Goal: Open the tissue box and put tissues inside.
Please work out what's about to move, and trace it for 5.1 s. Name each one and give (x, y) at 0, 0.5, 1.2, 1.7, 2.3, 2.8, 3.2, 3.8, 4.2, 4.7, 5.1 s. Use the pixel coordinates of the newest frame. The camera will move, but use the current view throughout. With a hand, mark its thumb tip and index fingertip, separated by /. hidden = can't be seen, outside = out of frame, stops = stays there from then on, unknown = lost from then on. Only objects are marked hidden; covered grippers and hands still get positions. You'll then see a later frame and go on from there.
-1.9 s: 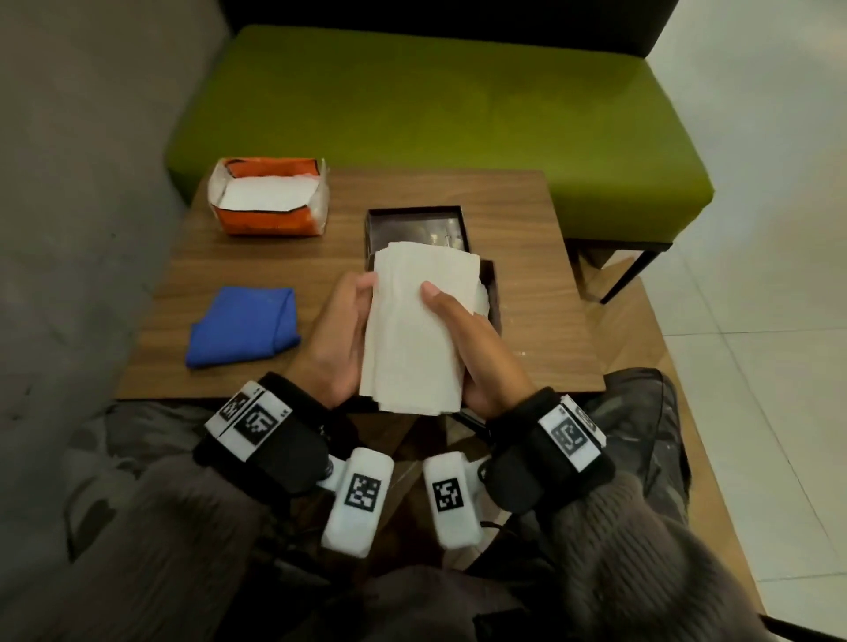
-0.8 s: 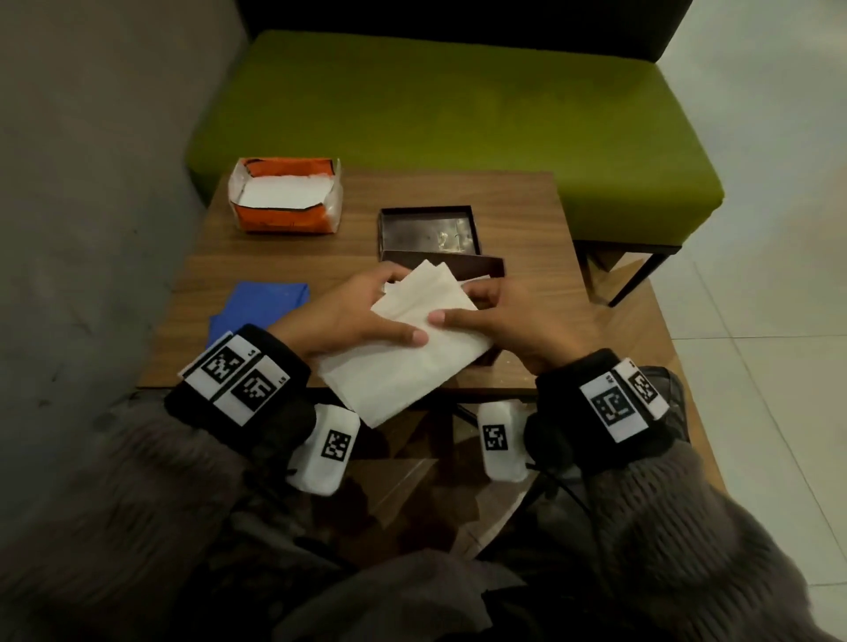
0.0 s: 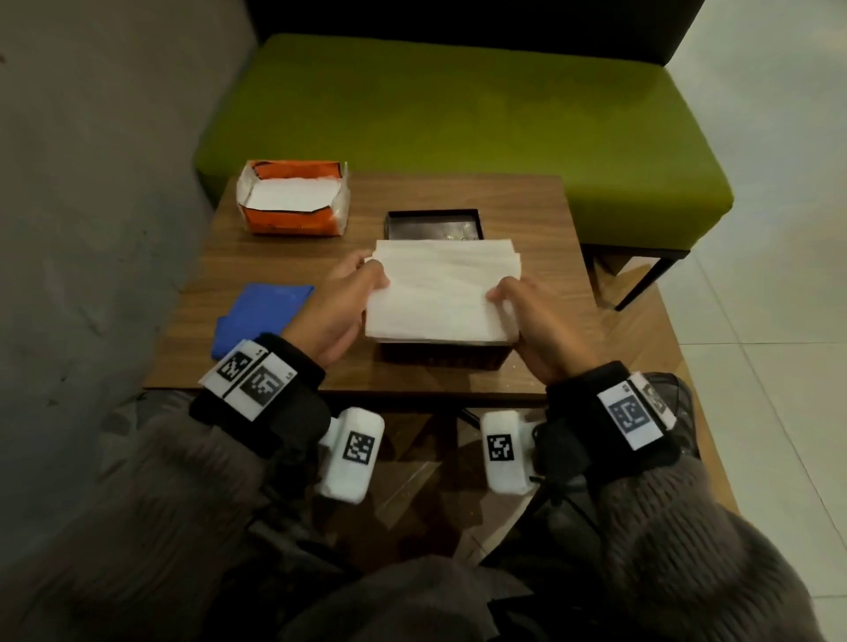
second stack of white tissues: (292, 195) (292, 195) (292, 195) (292, 195) (311, 192) (315, 190) (312, 180) (244, 109) (365, 250) (435, 313) (435, 324)
left hand: (386, 274)/(391, 252) (402, 274)/(400, 244) (421, 312)/(418, 298) (297, 201)/(303, 191) (301, 222)/(304, 201) (301, 215)/(298, 204) (293, 194)/(293, 184) (242, 118)/(228, 111) (335, 237)/(363, 231) (432, 291)/(433, 277) (449, 302)/(452, 279)
right hand: (488, 289)/(482, 267) (498, 290)/(502, 276) (423, 318)/(440, 294) (408, 320)/(435, 292) (408, 312)/(425, 288) (407, 313)/(424, 287) (408, 314)/(424, 287) (411, 315)/(426, 289) (435, 256)/(432, 254) (433, 289)/(427, 280) (458, 267)/(421, 271)

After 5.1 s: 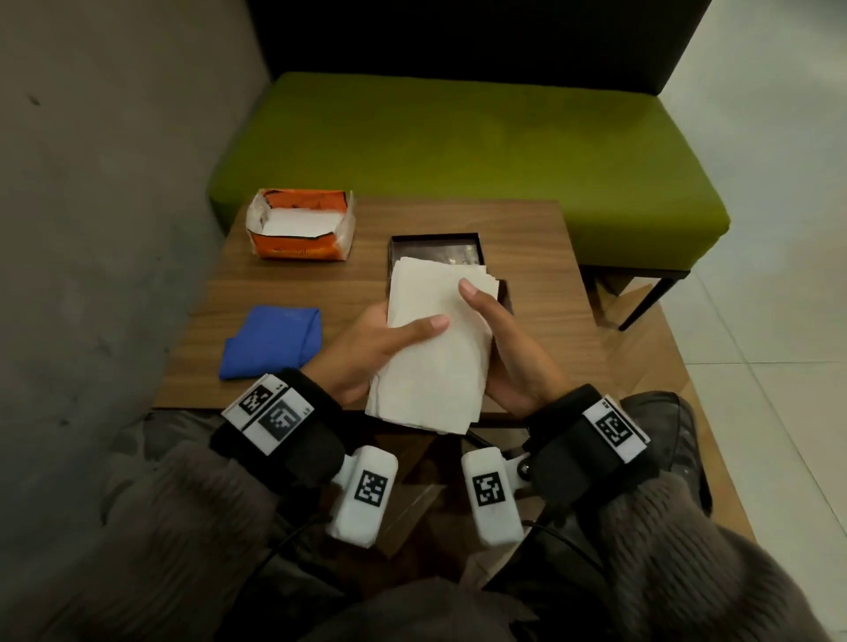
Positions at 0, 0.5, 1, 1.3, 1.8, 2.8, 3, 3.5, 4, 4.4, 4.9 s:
second stack of white tissues: (434, 344) (440, 334) (432, 322) (443, 314) (451, 318) (447, 320) stops
third stack of white tissues: (300, 222) (300, 222) (300, 222) (300, 222) (300, 222) (300, 222) (300, 222) (313, 224) (321, 230) stops
left hand: (448, 322)/(451, 301) (427, 332)/(428, 318) (406, 293)/(404, 293) (402, 305)/(407, 285) (418, 296)/(414, 276) (437, 338)/(416, 358) (393, 257)/(404, 257) (306, 252)/(317, 227) (320, 234)/(322, 227) stops
right hand: (456, 289)/(421, 293) (464, 313)/(462, 304) (456, 307)/(451, 294) (475, 310)/(468, 289) (493, 304)/(502, 314) (429, 337)/(441, 361) (413, 358)/(440, 350) (419, 368)/(420, 331) (415, 369)/(430, 352) stops

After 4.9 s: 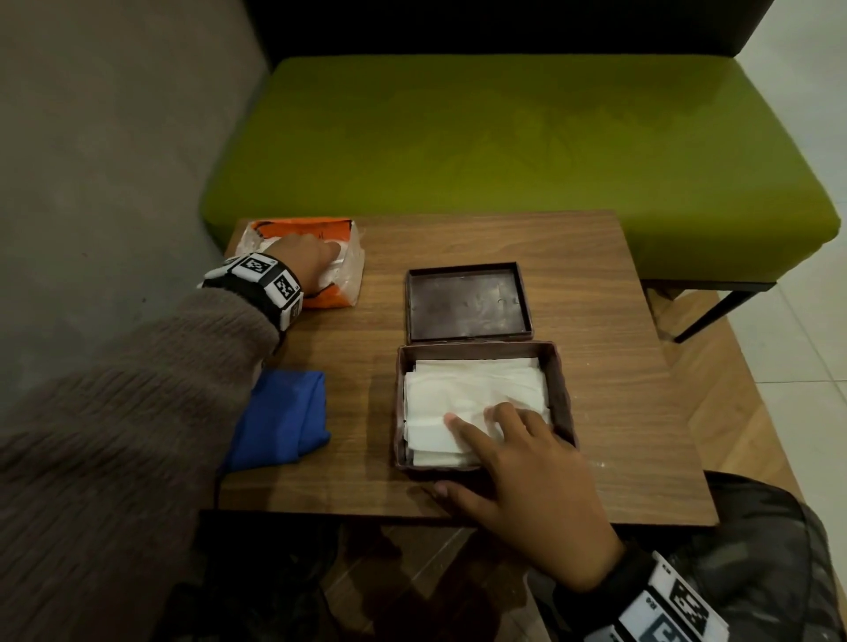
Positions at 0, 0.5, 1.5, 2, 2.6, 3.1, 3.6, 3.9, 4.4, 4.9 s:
third stack of white tissues: (330, 263) (326, 257) (298, 206) (340, 271) (469, 455) (480, 487) (489, 475) (484, 472) (482, 467) (524, 432)
left hand: (325, 270)/(326, 257) (322, 267)/(328, 251) (286, 203)/(270, 176) (301, 256)/(317, 227) (405, 373)/(457, 368) (456, 421)/(468, 403) (469, 433)/(437, 405) (460, 424)/(439, 425) (480, 438)/(445, 380) (484, 469)/(470, 407)
right hand: (439, 484)/(458, 435) (437, 484)/(456, 434) (439, 486)/(457, 437) (444, 469)/(459, 414) (477, 445)/(469, 411) (519, 455)/(444, 434) (493, 460)/(472, 421) (494, 452)/(474, 415) (500, 436)/(482, 405) (543, 390)/(514, 370)

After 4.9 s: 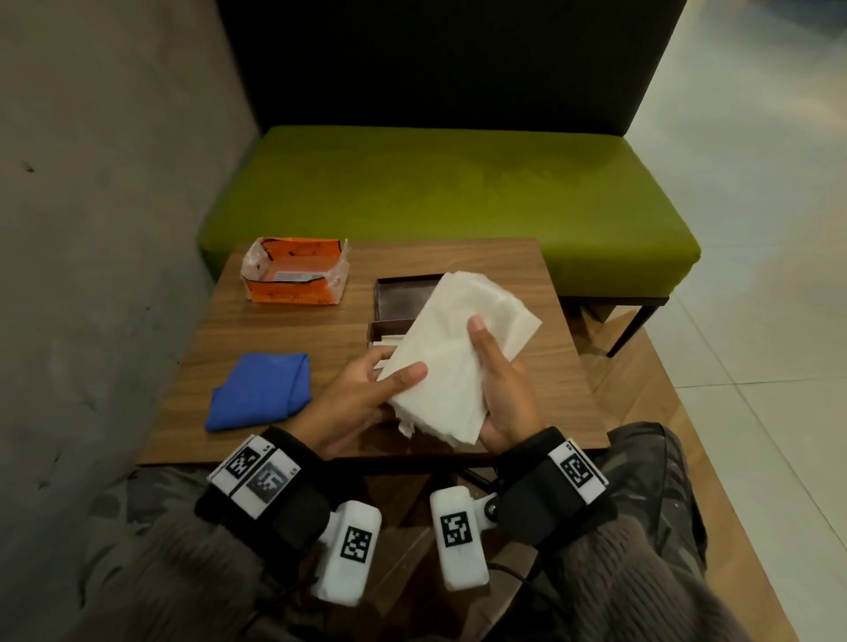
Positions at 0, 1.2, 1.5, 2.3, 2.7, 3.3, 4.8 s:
third stack of white tissues: (455, 355) (383, 362) (419, 412) (429, 352) (430, 352) (424, 357) (446, 360)
dark brown tissue box lid: (410, 298) (410, 298) (410, 298) (410, 298) (410, 298) (410, 298) (427, 153)
left hand: (425, 362)/(420, 346) (384, 342)/(379, 327) (428, 380)/(421, 358) (386, 349)/(387, 324) (398, 334)/(395, 338) (420, 383)/(422, 356) (362, 196)/(355, 184)
right hand: (465, 323)/(450, 320) (414, 376)/(416, 354) (412, 340)/(402, 336) (458, 343)/(472, 324) (468, 336)/(469, 309) (443, 363)/(432, 341) (497, 283)/(536, 241)

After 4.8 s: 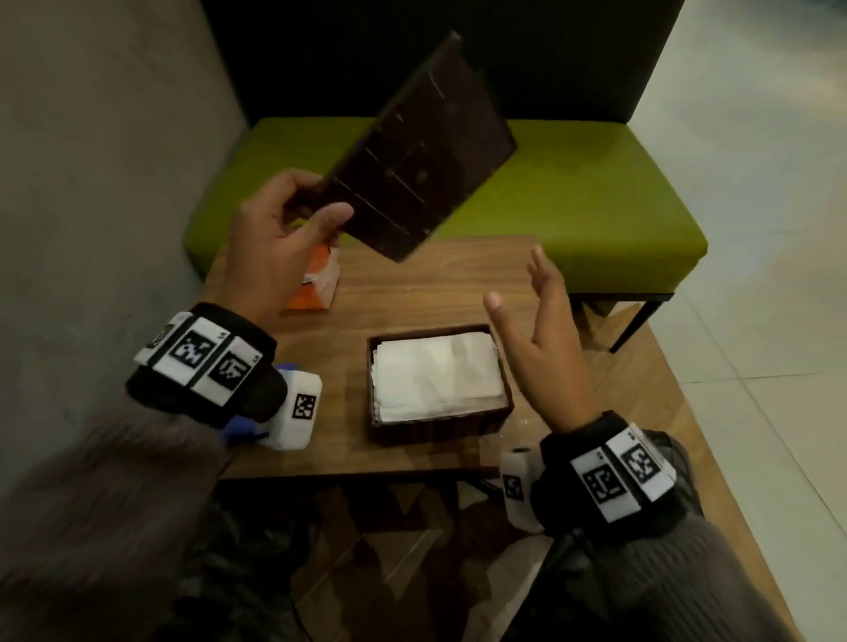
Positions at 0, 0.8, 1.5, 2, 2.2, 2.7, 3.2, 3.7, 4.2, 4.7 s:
brown woven tissue box: (438, 385) (438, 385) (438, 385) (426, 355) (426, 352) (424, 372) (427, 371) (427, 371) (422, 370) (425, 352)
dark brown tissue box lid: (413, 152) (437, 366) (433, 369) (426, 382) hidden hidden hidden hidden hidden hidden
single white tissue: hidden hidden hidden hidden (429, 312) (423, 356) (440, 356) (436, 355) (425, 343) (425, 343)
left hand: (342, 202)/(333, 189) (384, 319)/(385, 317) (393, 333)/(360, 310) (357, 285)/(374, 300) (370, 344)/(353, 333) (358, 384)/(372, 359) (430, 355)/(432, 343) (426, 344)/(422, 338) (382, 334)/(382, 312) (378, 383)/(389, 363)
right hand: (491, 293)/(534, 246) (497, 356)/(505, 357) (476, 341)/(502, 314) (495, 311)/(493, 325) (474, 354)/(502, 322) (459, 402)/(490, 351) (411, 382)/(463, 316) (410, 383)/(465, 315) (423, 387)/(476, 325) (463, 378)/(453, 358)

